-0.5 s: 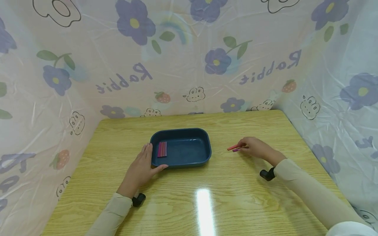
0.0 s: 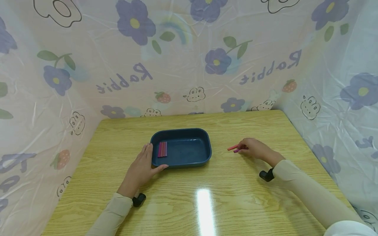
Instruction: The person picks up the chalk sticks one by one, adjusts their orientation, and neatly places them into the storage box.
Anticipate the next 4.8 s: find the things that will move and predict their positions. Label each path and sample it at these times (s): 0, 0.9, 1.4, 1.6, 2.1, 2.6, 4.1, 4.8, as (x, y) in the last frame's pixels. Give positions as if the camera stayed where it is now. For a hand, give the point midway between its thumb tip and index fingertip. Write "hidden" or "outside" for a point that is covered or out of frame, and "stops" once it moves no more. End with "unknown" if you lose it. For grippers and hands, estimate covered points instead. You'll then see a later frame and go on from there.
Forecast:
purple chalk stick: (239, 151) (240, 152) (240, 151) (240, 151) (239, 151) (238, 145) (221, 137) (207, 138)
right hand: (241, 151) (242, 153) (242, 153) (242, 153) (241, 153) (239, 146) (222, 134) (208, 135)

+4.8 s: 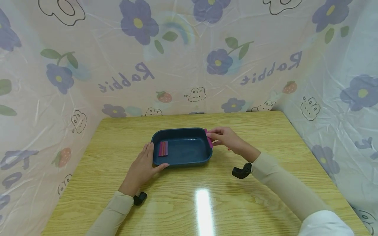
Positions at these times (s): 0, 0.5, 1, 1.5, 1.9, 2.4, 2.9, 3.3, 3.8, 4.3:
purple chalk stick: (209, 138) (198, 136) (187, 138) (179, 140) (174, 142) (171, 144) (169, 146) stops
right hand: (209, 135) (199, 133) (187, 135) (178, 137) (174, 140) (171, 142) (170, 144) stops

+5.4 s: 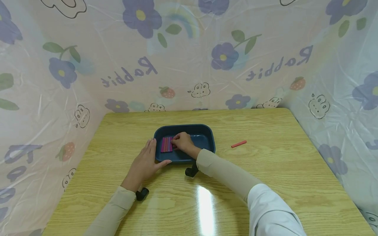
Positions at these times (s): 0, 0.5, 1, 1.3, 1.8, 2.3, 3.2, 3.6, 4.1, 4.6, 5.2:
right hand: (172, 142) (172, 141) (174, 140) (177, 137) (196, 128) (223, 127) (241, 133) (240, 138) (239, 145) (238, 148) (238, 150)

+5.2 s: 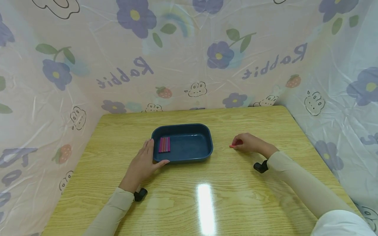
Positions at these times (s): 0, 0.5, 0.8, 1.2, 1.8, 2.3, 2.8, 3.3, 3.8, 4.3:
coral red chalk stick: (235, 146) (235, 147) (235, 147) (236, 147) (233, 144) (227, 140) (217, 137) (204, 135) (192, 135) (182, 135)
right hand: (236, 148) (236, 148) (236, 147) (234, 145) (232, 140) (227, 135) (217, 132) (205, 129) (193, 130) (184, 131)

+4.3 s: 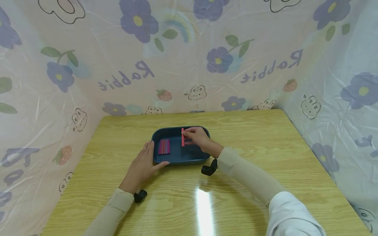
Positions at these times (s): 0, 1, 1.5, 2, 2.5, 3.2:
coral red chalk stick: (182, 137) (173, 142) (171, 144) stops
right hand: (184, 133) (173, 138) (172, 140) stops

